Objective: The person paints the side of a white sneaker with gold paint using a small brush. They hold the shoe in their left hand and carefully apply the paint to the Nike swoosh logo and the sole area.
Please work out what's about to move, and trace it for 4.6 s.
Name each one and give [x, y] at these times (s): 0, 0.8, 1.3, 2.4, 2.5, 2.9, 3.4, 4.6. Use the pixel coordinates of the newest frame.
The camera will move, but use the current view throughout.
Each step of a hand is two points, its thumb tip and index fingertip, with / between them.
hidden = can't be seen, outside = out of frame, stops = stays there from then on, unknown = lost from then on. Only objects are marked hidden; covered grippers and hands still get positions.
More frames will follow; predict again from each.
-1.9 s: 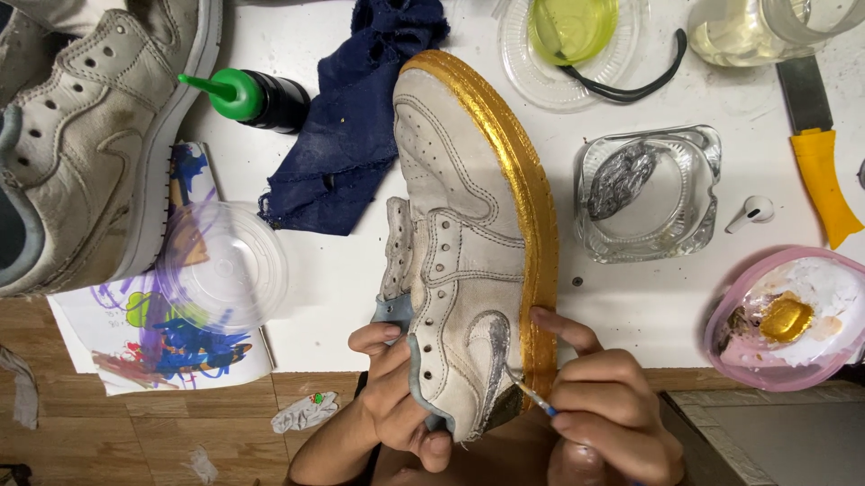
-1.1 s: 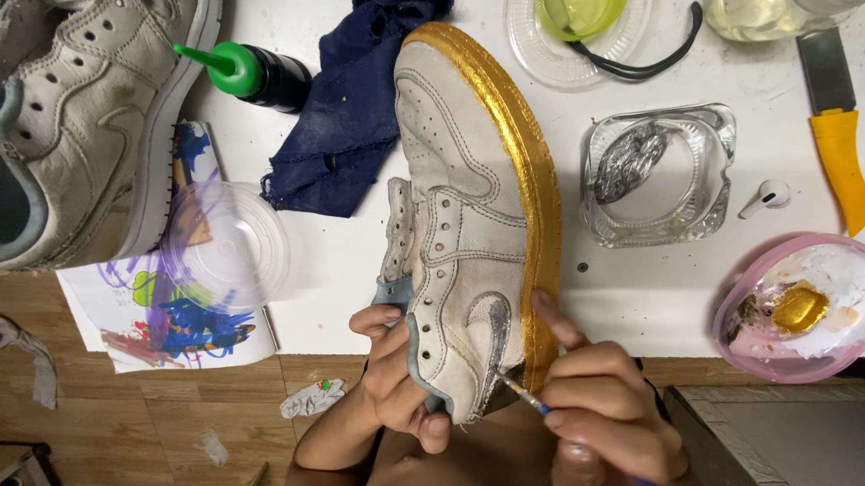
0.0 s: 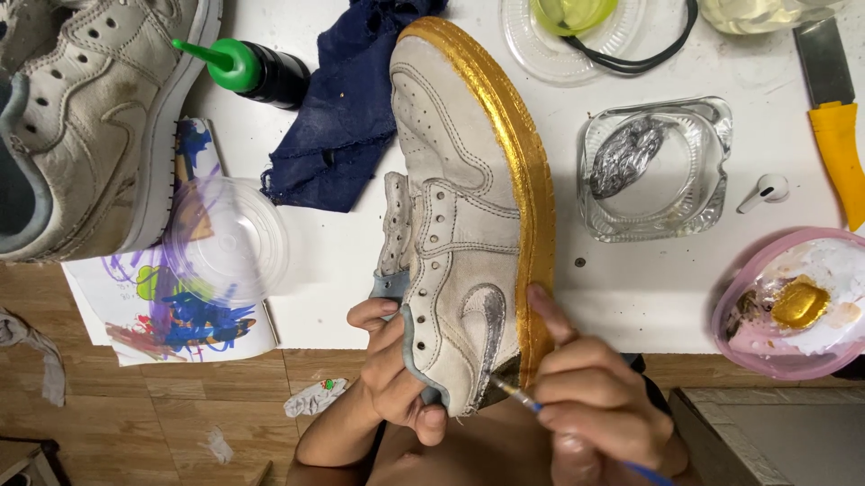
small blue paintbrush: [578, 431] [581, 426] [558, 437] [570, 432] [551, 445] [555, 446] [588, 442] [595, 383]
right hand: [577, 450]/[550, 417] [582, 439]/[560, 411] [551, 450]/[528, 425] [569, 449]/[542, 415] [544, 459]/[523, 431] [552, 458]/[527, 428] [591, 457]/[560, 430] [564, 380]/[545, 346]

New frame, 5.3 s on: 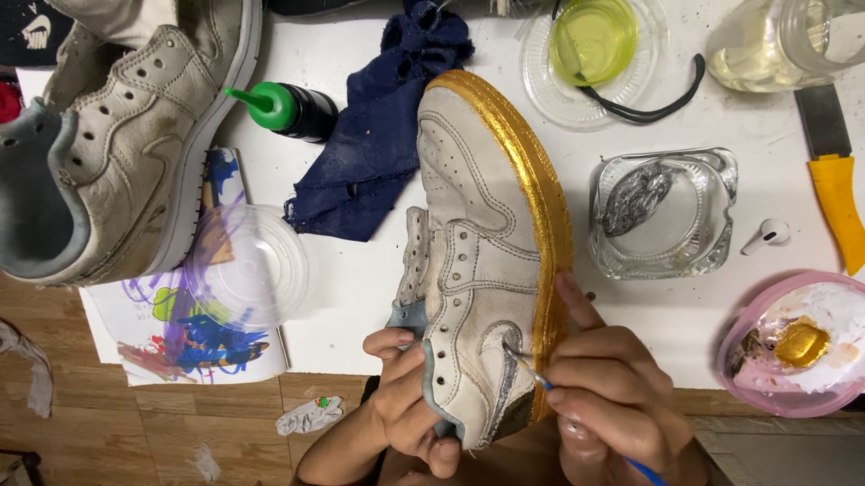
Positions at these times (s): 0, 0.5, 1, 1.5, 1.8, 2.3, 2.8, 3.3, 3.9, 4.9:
small blue paintbrush: [587, 420] [612, 418] [614, 421] [597, 422] [598, 427] [593, 438] [612, 425] [611, 442] [605, 442] [751, 307]
right hand: [582, 434]/[562, 397] [610, 433]/[582, 390] [610, 425]/[578, 390] [579, 433]/[561, 391] [592, 437]/[568, 401] [593, 457]/[567, 422] [605, 437]/[596, 403] [604, 444]/[574, 415] [594, 441]/[572, 415] [681, 238]/[665, 238]

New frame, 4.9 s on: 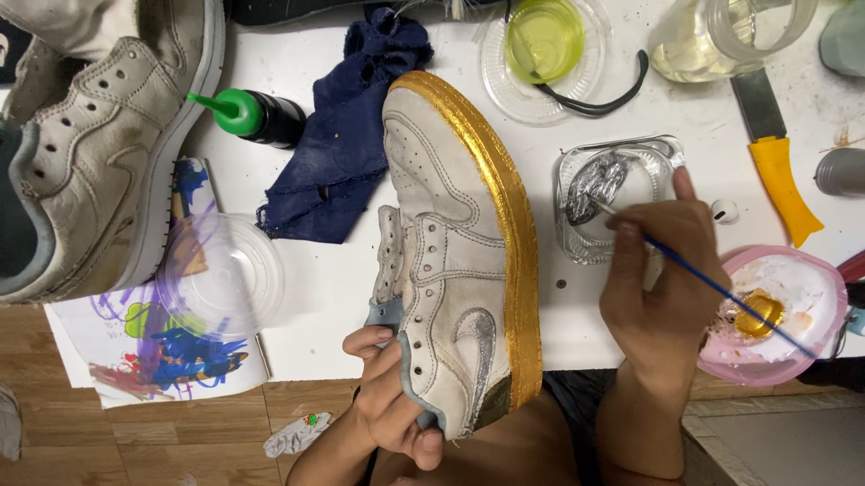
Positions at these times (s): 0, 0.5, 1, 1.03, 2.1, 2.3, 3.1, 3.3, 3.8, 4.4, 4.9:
small blue paintbrush: [703, 278] [741, 262] [638, 377] [637, 376] [614, 391] [614, 387] [618, 391] [609, 392] [613, 394] [649, 386] [614, 393]
right hand: [637, 220]/[623, 221] [757, 257]/[757, 253] [573, 368]/[550, 358] [572, 368]/[550, 358] [562, 383]/[542, 360] [567, 379]/[548, 355] [574, 384]/[551, 366] [572, 388]/[545, 369] [570, 387]/[545, 365] [586, 374]/[563, 365] [575, 385]/[556, 362]

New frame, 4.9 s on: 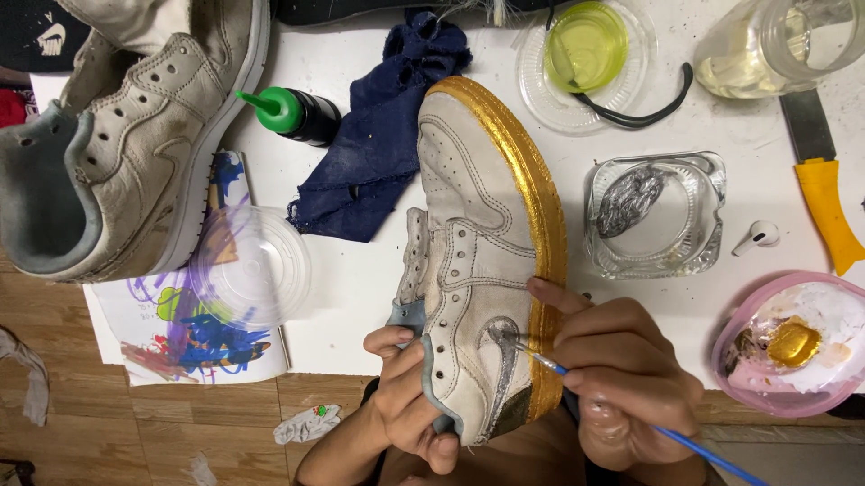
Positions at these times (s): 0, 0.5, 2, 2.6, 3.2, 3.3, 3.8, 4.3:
small blue paintbrush: [638, 418] [613, 416] [607, 413] [642, 415] [636, 416] [620, 416] [623, 413] [658, 412]
right hand: [598, 407]/[579, 381] [582, 411]/[555, 381] [584, 411]/[559, 378] [597, 406]/[572, 376] [584, 407]/[570, 372] [590, 409]/[563, 381] [590, 402]/[571, 374] [605, 396]/[582, 374]

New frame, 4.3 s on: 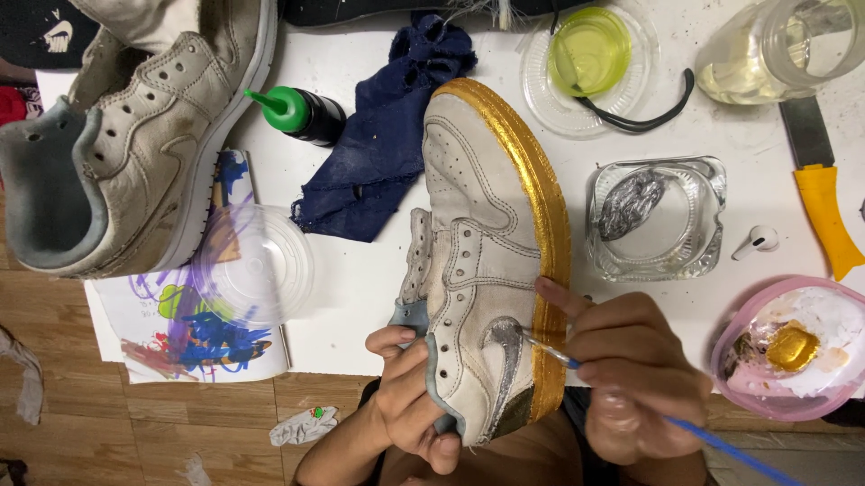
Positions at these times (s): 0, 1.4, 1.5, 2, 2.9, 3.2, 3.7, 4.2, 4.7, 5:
white sneaker with gold sole: [493, 265] [500, 285] [507, 291] [468, 385] [397, 388] [426, 361] [452, 355] [439, 362] [450, 352] [451, 359]
small blue paintbrush: [658, 412] outside outside outside outside outside [787, 308] [776, 270] outside [697, 465]
left hand: [445, 443]/[443, 407] [461, 453]/[463, 403] [462, 439]/[458, 411] [444, 403]/[404, 417] [346, 396]/[295, 417] [331, 376]/[314, 397] [362, 412]/[363, 416] [359, 409]/[383, 401] [356, 388]/[368, 392] [355, 387]/[374, 389]
right hand: [606, 396]/[584, 374] outside outside outside outside outside/[765, 481] [702, 273]/[695, 260] [692, 244]/[686, 240] [854, 232]/[839, 236] [614, 453]/[600, 429]

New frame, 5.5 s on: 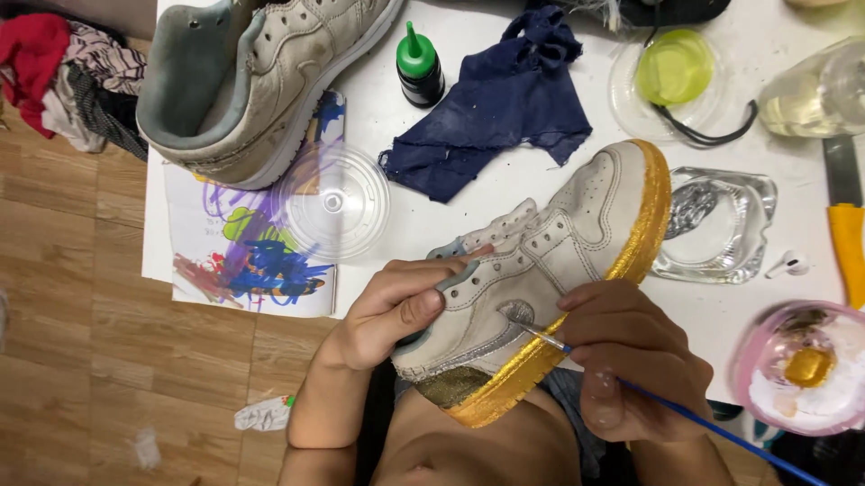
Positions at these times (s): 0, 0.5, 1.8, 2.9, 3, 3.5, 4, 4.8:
white sneaker with gold sole: [541, 281] [551, 274] [561, 274] stops
small blue paintbrush: [669, 405] [628, 396] [636, 393] [631, 396] [632, 396] [628, 397] [625, 400] [660, 402]
left hand: [439, 300]/[473, 298] [447, 302]/[437, 320] [458, 310]/[442, 325] [461, 310]/[444, 326] stops
right hand: [599, 374]/[583, 355] [587, 372]/[573, 358] [603, 383]/[591, 369] [597, 387]/[582, 373] [599, 387]/[587, 370] [601, 395]/[584, 374] [589, 387]/[579, 370] [614, 384]/[602, 363]

